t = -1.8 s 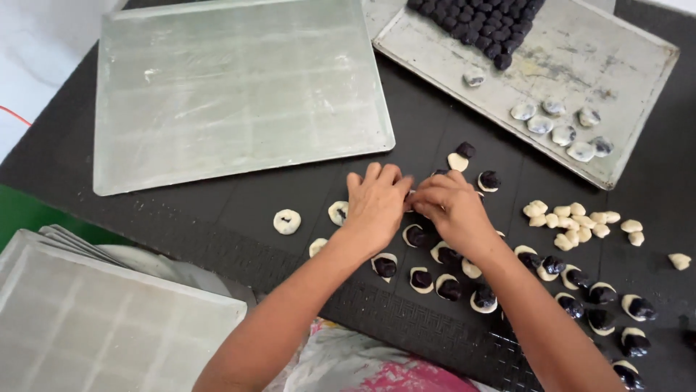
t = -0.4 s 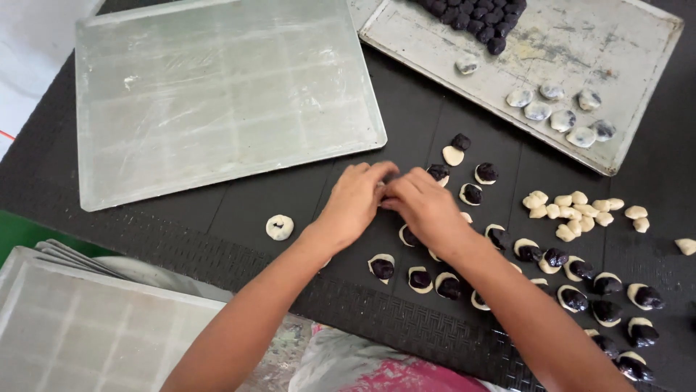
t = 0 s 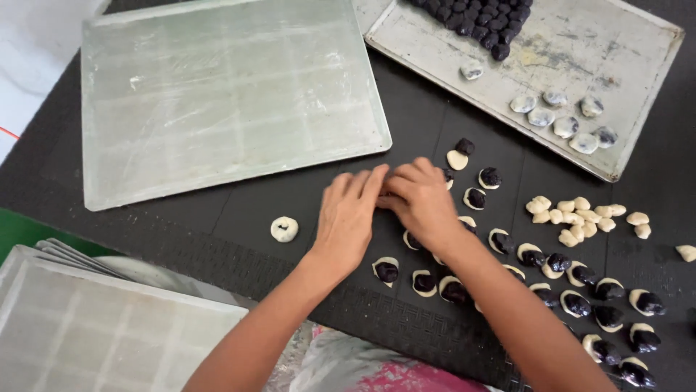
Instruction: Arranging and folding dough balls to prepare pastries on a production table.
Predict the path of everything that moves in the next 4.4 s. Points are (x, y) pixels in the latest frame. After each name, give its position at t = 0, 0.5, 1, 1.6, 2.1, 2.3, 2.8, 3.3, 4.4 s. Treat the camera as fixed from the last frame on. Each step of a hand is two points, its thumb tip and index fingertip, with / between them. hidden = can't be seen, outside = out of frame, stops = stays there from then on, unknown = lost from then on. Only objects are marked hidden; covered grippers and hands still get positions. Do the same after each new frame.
left hand: (379, 202)/(382, 166) (380, 203)/(377, 194) (381, 202)/(375, 196) (360, 196)/(351, 193) (425, 251)/(414, 237) (420, 256)/(412, 228) (423, 257)/(416, 246) (421, 230)/(426, 221) (397, 247)/(392, 238)
right hand: (379, 202)/(386, 191) (379, 197)/(385, 196) (381, 203)/(388, 198) (336, 173)/(327, 130) (417, 223)/(412, 220) (417, 232)/(420, 237) (416, 255)/(419, 247) (427, 243)/(424, 238) (400, 246)/(411, 242)

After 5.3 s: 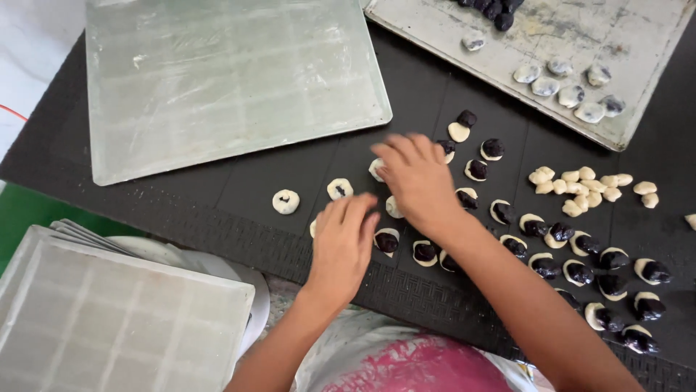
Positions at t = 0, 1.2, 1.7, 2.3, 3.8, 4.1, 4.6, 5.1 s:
dough round with purple filling: (386, 241) (374, 240) (380, 249) (374, 245) stops
dough round with purple filling: (424, 253) hidden hidden hidden (429, 256) (423, 257) (426, 268) (421, 260)
left hand: (381, 220)/(381, 204) (390, 253)/(384, 246) (374, 242)/(379, 238) (359, 256)/(372, 221) (434, 265)/(430, 250) (440, 277)/(435, 248) (433, 279)/(432, 256) (430, 257)/(433, 252)
right hand: (381, 169)/(380, 159) (381, 269)/(384, 247) (389, 264)/(386, 253) (374, 246)/(383, 250) (433, 243)/(428, 241) (433, 258)/(433, 261) (432, 276)/(437, 269) (428, 272)/(429, 259)

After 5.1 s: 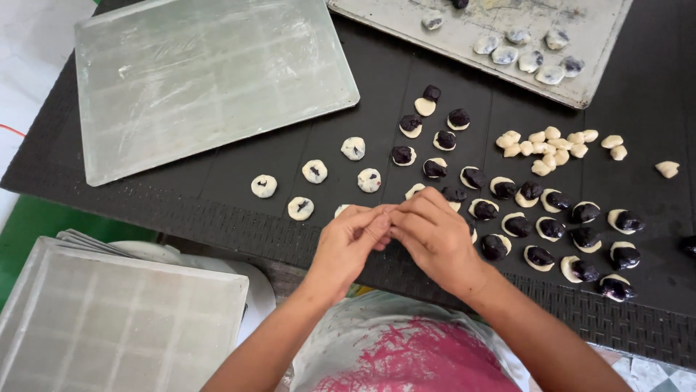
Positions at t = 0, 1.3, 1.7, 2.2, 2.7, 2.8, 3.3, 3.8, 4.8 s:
dough round with purple filling: hidden hidden hidden (426, 226) (421, 234) (427, 232) (423, 232) (428, 237) (427, 241)
left hand: (386, 214)/(393, 211) (370, 232)/(377, 215) (330, 225)/(326, 209) (428, 233)/(424, 210) (427, 240)/(422, 216) (427, 241)/(421, 220) (432, 232)/(432, 229) (430, 225)/(434, 222) (423, 251)/(426, 234)
right hand: (385, 227)/(384, 215) (377, 225)/(379, 223) (335, 203)/(333, 162) (434, 207)/(427, 201) (430, 240)/(423, 234) (429, 244)/(427, 225) (428, 243)/(433, 222) (443, 246)/(440, 229) (424, 251)/(433, 242)

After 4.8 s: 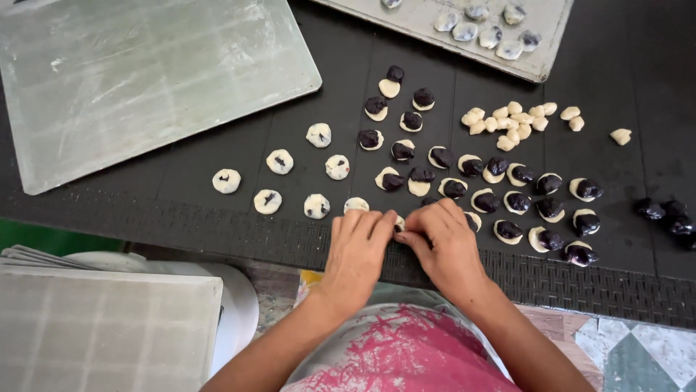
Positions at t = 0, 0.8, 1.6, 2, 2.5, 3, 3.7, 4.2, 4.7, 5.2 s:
left hand: (393, 234)/(396, 216) (332, 150)/(337, 129) (370, 142)/(360, 133) (363, 131)/(363, 132) (354, 112)/(358, 109) (352, 127)/(358, 94) (349, 131)/(347, 135) (341, 118)/(345, 116) (333, 83)/(334, 67) (374, 106)/(366, 102)
right hand: (396, 234)/(404, 224) (353, 189)/(353, 132) (373, 144)/(367, 129) (365, 137)/(362, 115) (361, 120)/(356, 100) (357, 136)/(366, 126) (354, 132)/(356, 127) (344, 111)/(346, 106) (352, 59)/(349, 17) (374, 102)/(378, 100)

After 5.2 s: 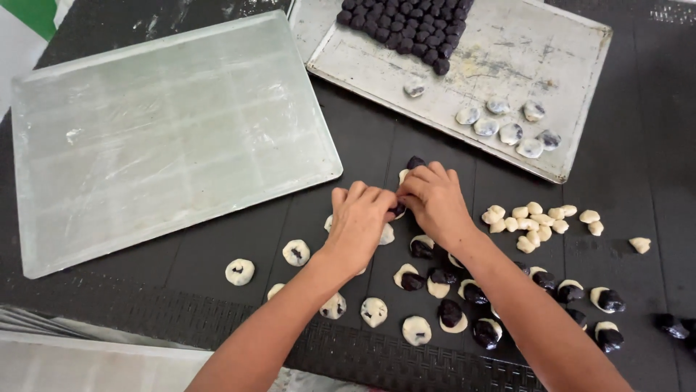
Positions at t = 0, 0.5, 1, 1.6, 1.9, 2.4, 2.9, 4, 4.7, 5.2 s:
flat pale dough round: (405, 175) (405, 175) (405, 175) (405, 175) (405, 175) (405, 175) hidden (415, 182) (411, 182) (431, 172)
dark purple filling ball: (415, 163) (415, 163) (415, 163) (415, 163) (415, 163) (415, 163) hidden (421, 177) (413, 186) (414, 181)
left hand: (399, 212)/(391, 206) (391, 219)/(391, 196) (402, 186)/(403, 183) (388, 192)/(394, 173) (383, 206)/(389, 173) (377, 206)/(375, 206) (357, 184)/(353, 183) (422, 180)/(418, 172) (408, 183)/(404, 176) (437, 161)/(434, 165)
right hand: (397, 199)/(401, 198) (392, 215)/(394, 205) (397, 196)/(398, 190) (384, 207)/(392, 193) (383, 201)/(388, 198) (384, 201)/(386, 195) (344, 176)/(340, 134) (437, 161)/(430, 152) (409, 190)/(412, 175) (422, 177)/(430, 159)

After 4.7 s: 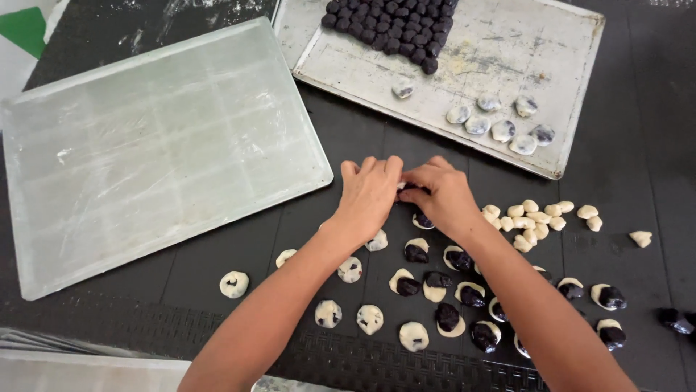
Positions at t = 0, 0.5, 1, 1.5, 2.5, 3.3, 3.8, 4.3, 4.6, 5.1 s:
flat pale dough round: (401, 186) (418, 178) (409, 181) (396, 178) stops
dark purple filling ball: (403, 191) (404, 185) (405, 180) (406, 175) hidden hidden hidden hidden hidden hidden
dough round with purple filling: hidden hidden hidden hidden hidden (439, 198) (441, 196) (458, 188) (460, 189) (451, 193)
left hand: (398, 188)/(393, 181) (423, 167)/(422, 170) (409, 168)/(411, 165) (389, 183)/(390, 151) (373, 174)/(366, 171) (440, 201)/(440, 187) (434, 200)/(439, 194) (462, 175)/(461, 176) (459, 178)/(461, 178) (443, 193)/(452, 167)
right hand: (399, 195)/(401, 180) (409, 184)/(415, 165) (409, 183)/(414, 168) (397, 186)/(402, 168) (355, 150)/(347, 113) (443, 199)/(442, 198) (444, 202)/(448, 189) (462, 185)/(462, 179) (466, 196)/(470, 181) (449, 190)/(449, 185)

